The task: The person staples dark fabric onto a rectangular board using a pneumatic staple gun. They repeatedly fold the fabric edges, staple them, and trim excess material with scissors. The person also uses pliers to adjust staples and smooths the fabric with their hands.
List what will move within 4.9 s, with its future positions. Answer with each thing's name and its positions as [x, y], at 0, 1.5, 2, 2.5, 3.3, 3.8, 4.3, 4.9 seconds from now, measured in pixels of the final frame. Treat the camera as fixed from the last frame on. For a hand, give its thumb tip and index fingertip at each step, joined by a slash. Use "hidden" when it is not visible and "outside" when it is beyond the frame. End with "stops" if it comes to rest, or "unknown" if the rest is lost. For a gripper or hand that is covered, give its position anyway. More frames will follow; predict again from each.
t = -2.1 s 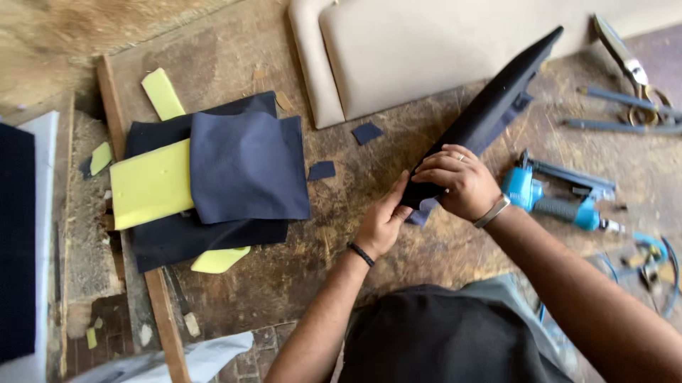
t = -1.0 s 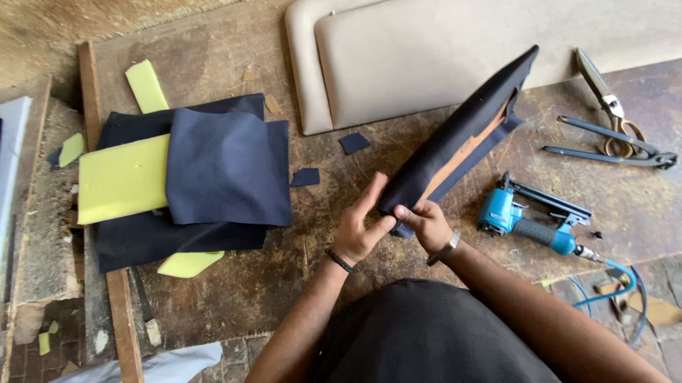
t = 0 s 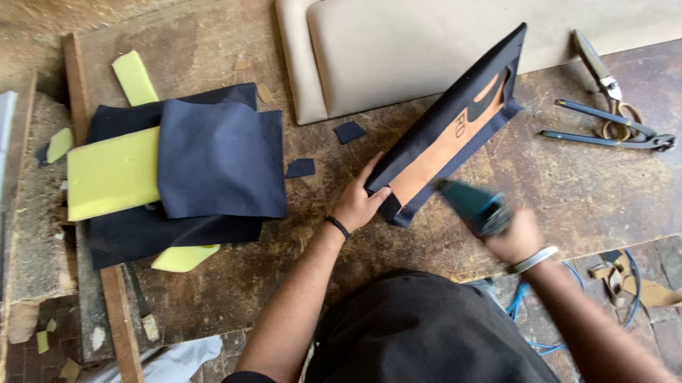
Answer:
board wrapped in dark fabric: [448, 133] [465, 144] [376, 112] [379, 205] [358, 218] [348, 219] [336, 222] [341, 211]
blue pneumatic staple gun: [482, 211] [510, 189] [510, 189] [510, 189] [510, 189] [510, 189] [510, 189] [523, 185]
left hand: [392, 189]/[382, 151] [375, 184]/[395, 159] [325, 159]/[274, 98] [388, 238]/[357, 184] [381, 143]/[392, 141] [391, 141]/[385, 152] [369, 134]/[381, 135] [357, 139]/[352, 132]
right hand: [468, 227]/[480, 214] [467, 191]/[492, 134] [429, 109]/[408, 113] [428, 137]/[424, 129] [396, 168]/[398, 169] [390, 153]/[390, 158] [379, 149]/[371, 150] [494, 215]/[535, 180]

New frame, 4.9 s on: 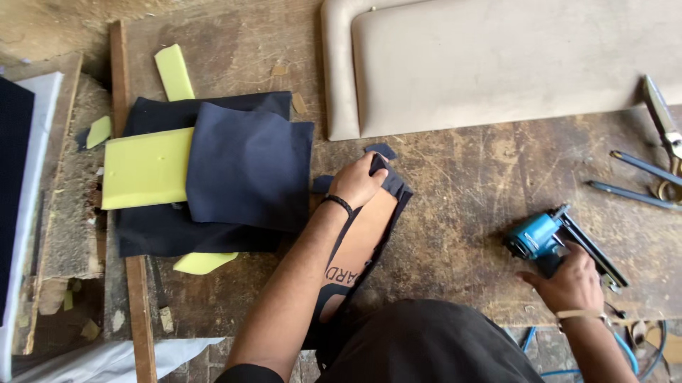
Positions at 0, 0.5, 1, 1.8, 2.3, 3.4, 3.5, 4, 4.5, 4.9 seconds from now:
board wrapped in dark fabric: [359, 245] [362, 248] [361, 248] [407, 230] [442, 184] [464, 158] [461, 156] [459, 148] [456, 153] [460, 157]
blue pneumatic staple gun: [556, 245] [438, 199] [433, 196] [537, 264] [529, 267] [529, 267] [529, 267] [529, 267] [525, 262] [524, 248]
left hand: [385, 172]/[381, 162] [387, 178]/[373, 160] [388, 185]/[380, 163] [423, 232]/[427, 181] [383, 256]/[375, 227] [377, 211]/[379, 200] [372, 209]/[373, 200] [369, 198]/[374, 171] [384, 196]/[379, 166] [384, 200]/[378, 170]
right hand: [519, 268]/[569, 239] [435, 226]/[444, 218] [428, 221]/[431, 205] [515, 279]/[537, 249] [386, 256]/[364, 232] [407, 204]/[388, 226] [392, 196]/[381, 212] [381, 206]/[376, 210] [471, 241]/[485, 230] [502, 259]/[532, 244]

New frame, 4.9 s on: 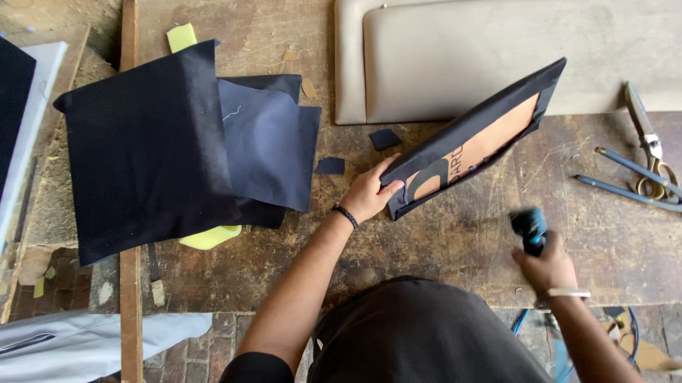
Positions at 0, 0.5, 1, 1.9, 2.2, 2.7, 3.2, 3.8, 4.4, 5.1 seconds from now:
board wrapped in dark fabric: [476, 144] [474, 137] [471, 141] [451, 201] [449, 201] [442, 204] [437, 213] [435, 218] [432, 220] [432, 212]
blue pneumatic staple gun: [532, 236] [425, 209] [422, 211] [567, 214] [567, 214] [567, 214] [542, 207] [528, 176] [479, 231] [480, 218]
left hand: [400, 183]/[395, 154] [392, 191]/[395, 151] [391, 191]/[395, 151] [461, 165]/[466, 138] [485, 139]/[488, 118] [469, 166]/[479, 119] [454, 170]/[465, 124] [449, 185]/[467, 132] [427, 207]/[426, 176] [425, 224]/[424, 167]
right hand: [508, 250]/[536, 238] [425, 235]/[434, 230] [423, 236]/[434, 231] [512, 140]/[488, 150] [511, 142]/[494, 145] [488, 157]/[481, 166] [518, 235]/[550, 211] [501, 203]/[506, 189] [459, 253]/[468, 246] [465, 239]/[471, 223]

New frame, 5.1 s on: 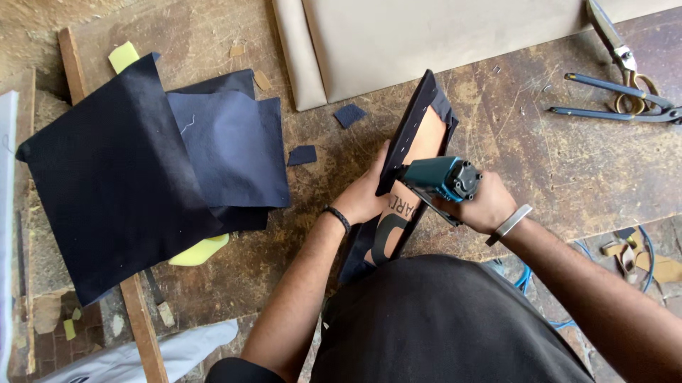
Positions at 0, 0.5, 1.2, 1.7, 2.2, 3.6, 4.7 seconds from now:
board wrapped in dark fabric: [403, 181] [394, 171] [383, 169] [384, 165] [387, 169] [398, 188] [390, 188]
blue pneumatic staple gun: [439, 183] [416, 226] [401, 225] [395, 256] [480, 188] [506, 187] [517, 180]
left hand: [398, 195]/[385, 137] [371, 215]/[363, 176] [345, 198]/[353, 169] [332, 189]/[352, 169] [372, 213]/[357, 168] [396, 212]/[378, 166] [401, 139]/[398, 87]
right hand: [438, 202]/[442, 184] [431, 249]/[436, 237] [410, 239]/[419, 227] [416, 265]/[410, 253] [471, 210]/[490, 165] [440, 114]/[421, 119] [476, 214]/[521, 174]

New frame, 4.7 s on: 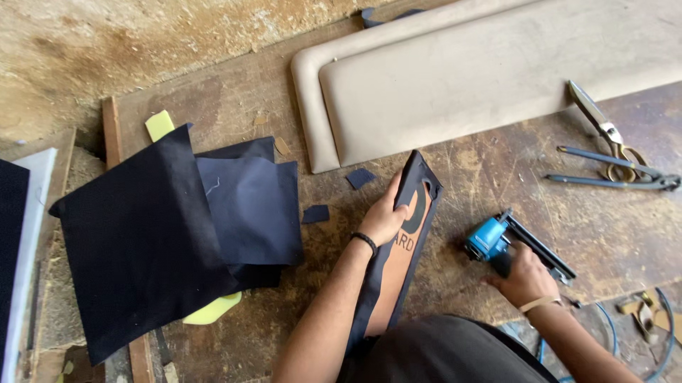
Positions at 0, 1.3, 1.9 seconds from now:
blue pneumatic staple gun: [511, 247] [440, 261] [424, 254]
left hand: [405, 206]/[401, 162] [383, 232]/[396, 211] [365, 237]/[356, 215]
right hand: [478, 275]/[516, 237] [440, 276]/[452, 269] [427, 256]/[426, 238]

